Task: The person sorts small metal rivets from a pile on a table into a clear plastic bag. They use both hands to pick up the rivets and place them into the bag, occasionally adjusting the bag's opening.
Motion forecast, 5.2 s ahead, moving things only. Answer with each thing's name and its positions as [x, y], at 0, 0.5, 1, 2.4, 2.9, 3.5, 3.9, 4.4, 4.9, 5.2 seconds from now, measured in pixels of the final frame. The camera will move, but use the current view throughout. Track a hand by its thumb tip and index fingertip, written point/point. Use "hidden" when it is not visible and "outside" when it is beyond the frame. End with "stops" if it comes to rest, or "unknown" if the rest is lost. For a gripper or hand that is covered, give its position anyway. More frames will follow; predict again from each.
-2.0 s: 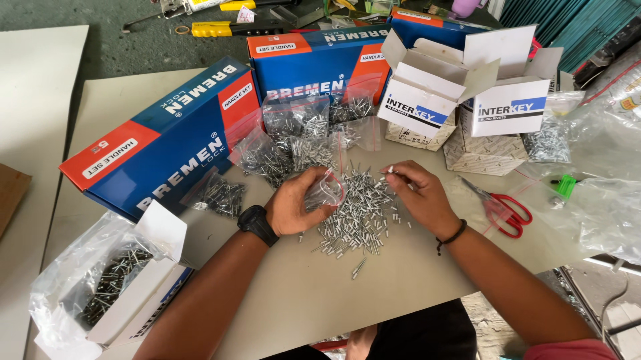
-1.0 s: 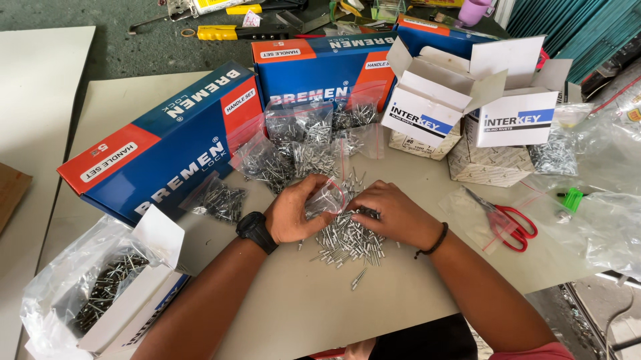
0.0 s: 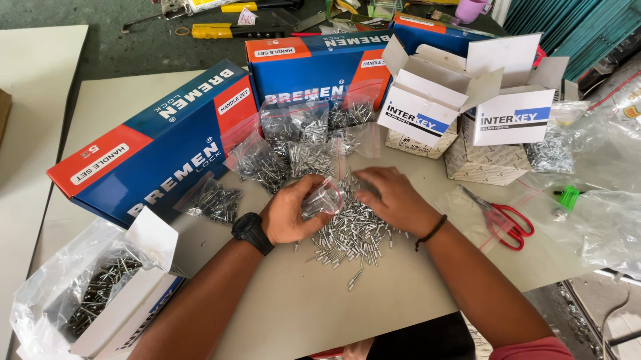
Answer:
small clear zip bag of rivets: [322, 200] [323, 201] [324, 201] [321, 197] [320, 202] [312, 188] [318, 196] [321, 201] [317, 193] [288, 176]
pile of loose silver rivets: [352, 229] [352, 229] [352, 229] [352, 229] [352, 229] [352, 229] [352, 229] [352, 229] [352, 229] [335, 226]
left hand: [331, 215]/[327, 185] [330, 210]/[329, 182] [333, 214]/[329, 184] [332, 212]/[327, 184] [333, 217]/[330, 184] [324, 199]/[319, 175] [332, 216]/[321, 177] [332, 223]/[324, 183] [327, 208]/[320, 178] [302, 178]/[298, 166]
right hand: [355, 189]/[352, 175] [346, 224]/[344, 221] [358, 180]/[361, 174] [354, 192]/[353, 185] [338, 199]/[331, 179] [342, 226]/[338, 206] [352, 197]/[345, 193] [340, 196]/[334, 188] [352, 187]/[345, 165] [333, 244]/[334, 199]

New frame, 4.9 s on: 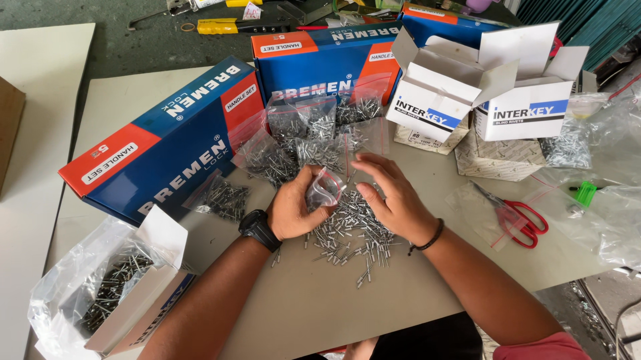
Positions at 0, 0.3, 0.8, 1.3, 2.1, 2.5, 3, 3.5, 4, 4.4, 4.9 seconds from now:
small clear zip bag of rivets: [324, 190] [295, 173] [323, 190] [329, 199] [287, 169] [282, 172] [278, 172] [276, 173] [275, 175] [277, 174] [298, 178]
pile of loose silver rivets: [354, 228] [344, 224] [354, 232] [354, 232] [343, 224] [340, 230] [350, 234] [366, 214] [363, 212] [363, 212] [353, 218]
left hand: [335, 205]/[328, 174] [310, 175]/[305, 162] [335, 208]/[327, 174] [337, 218]/[333, 179] [298, 166]/[294, 152] [293, 162]/[290, 150] [287, 160]/[287, 150] [277, 155]/[283, 148] [278, 155]/[285, 149] [283, 156]/[289, 149] [313, 176]/[308, 159]
right hand: [360, 184]/[353, 162] [341, 241]/[341, 195] [360, 195]/[353, 188] [347, 196]/[339, 182] [346, 193]/[340, 179] [335, 201]/[327, 189] [303, 221]/[304, 210] [286, 237]/[282, 232] [297, 260]/[286, 244] [295, 288]/[294, 255] [347, 215]/[340, 200]

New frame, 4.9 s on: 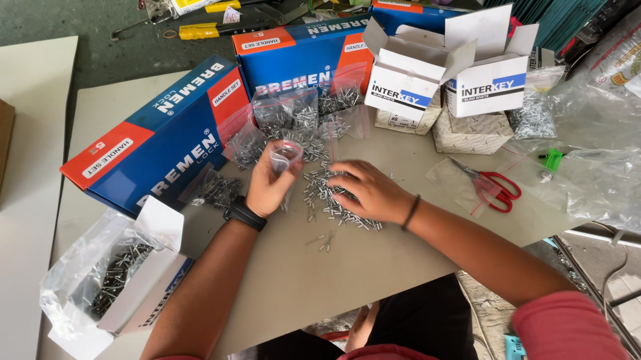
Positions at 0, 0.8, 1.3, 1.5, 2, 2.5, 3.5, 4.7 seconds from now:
small clear zip bag of rivets: [286, 165] [310, 188] [350, 183] [350, 183] [316, 182] [277, 203] [291, 207] [343, 202]
pile of loose silver rivets: [340, 196] [361, 199] [365, 202] [366, 203] [374, 198] [369, 197] [357, 208] [374, 200]
left hand: [301, 162]/[294, 147] [296, 210]/[298, 176] [326, 188]/[342, 161] [330, 171]/[346, 160] [293, 196]/[313, 156] [262, 224]/[260, 180] [303, 222]/[286, 190] [348, 221]/[348, 183]
right hand: [336, 196]/[328, 183] [376, 184]/[368, 166] [369, 206]/[364, 169] [369, 208]/[365, 168] [305, 290]/[295, 286] [306, 215]/[311, 213] [350, 183]/[345, 177] [369, 161]/[358, 144]

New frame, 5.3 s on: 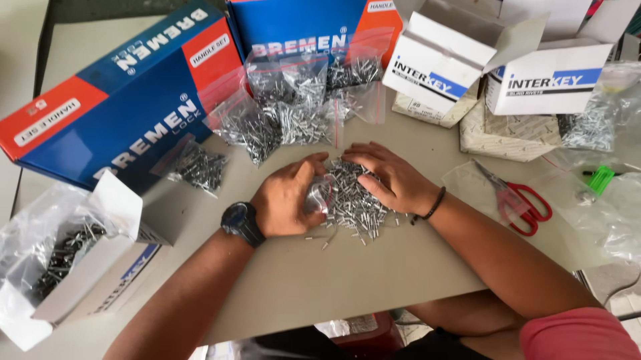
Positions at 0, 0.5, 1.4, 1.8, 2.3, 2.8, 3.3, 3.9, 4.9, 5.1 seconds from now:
small clear zip bag of rivets: [319, 195] [319, 171] [322, 164] [323, 163] [324, 166] stops
left hand: [324, 216]/[322, 173] [327, 189]/[324, 149] [326, 182]/[327, 130] [337, 188]/[333, 127] [339, 192]/[334, 139] [335, 188]/[332, 145] stops
right hand: [360, 177]/[344, 156] [375, 169]/[352, 153] [357, 173]/[352, 155] [356, 193]/[355, 167] [368, 166]/[365, 157] [348, 166]/[344, 159] [353, 190]/[362, 162] [365, 164]/[357, 153] [364, 161]/[362, 159] [373, 150]/[375, 146]

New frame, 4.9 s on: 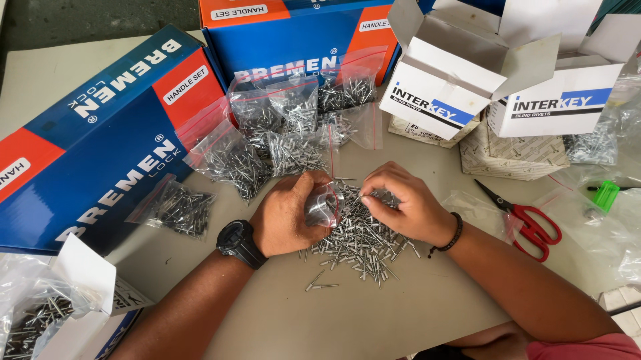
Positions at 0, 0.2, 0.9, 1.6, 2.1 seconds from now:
small clear zip bag of rivets: [324, 206] [324, 207] [322, 207] [316, 201] [311, 197]
left hand: [333, 224]/[329, 181] [333, 225]/[330, 182] [338, 222]/[329, 179] [340, 222]/[321, 177] [334, 215]/[314, 173]
right hand: [366, 196]/[364, 194] [376, 185]/[377, 181] [363, 195]/[356, 190] [375, 188]/[367, 183] [365, 157]/[351, 146]

